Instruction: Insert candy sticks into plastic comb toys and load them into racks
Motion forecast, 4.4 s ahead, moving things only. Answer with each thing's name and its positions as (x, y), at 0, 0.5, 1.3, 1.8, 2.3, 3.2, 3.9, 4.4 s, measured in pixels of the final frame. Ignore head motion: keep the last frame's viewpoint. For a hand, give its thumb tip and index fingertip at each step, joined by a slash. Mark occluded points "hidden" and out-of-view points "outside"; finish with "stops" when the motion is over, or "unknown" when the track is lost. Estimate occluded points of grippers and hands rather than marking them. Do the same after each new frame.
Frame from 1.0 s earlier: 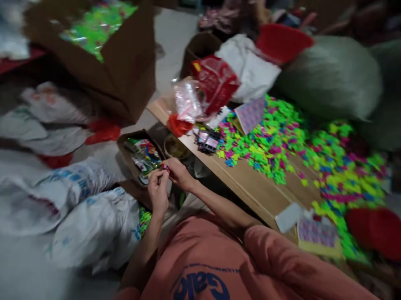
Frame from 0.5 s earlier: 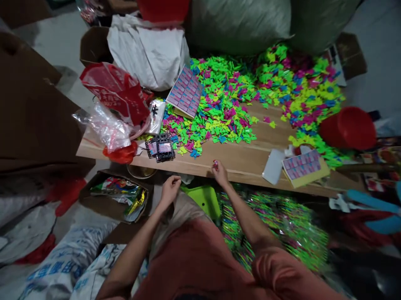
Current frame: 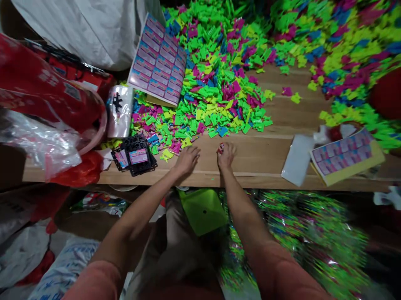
pink plastic comb toy: hidden (203, 126) (206, 130) (194, 147) (196, 152) stops
bunch of colorful candy sticks: (221, 149) (221, 146) (229, 148) stops
single colorful candy stick: hidden hidden (216, 139) (197, 153) (204, 156) (200, 156) (203, 153) (203, 153)
left hand: (196, 156)/(200, 153) (198, 135)/(199, 135) (210, 130)/(204, 131) (202, 147)/(191, 144) (205, 152)/(197, 152) (204, 152)/(193, 151) (203, 149)/(195, 149) (203, 149)/(196, 150)
right hand: (220, 148)/(221, 143) (211, 149)/(225, 138) (213, 140)/(211, 137) (200, 152)/(198, 148) (204, 156)/(199, 154) (203, 155)/(199, 156) (205, 151)/(201, 154) (206, 150)/(203, 155)

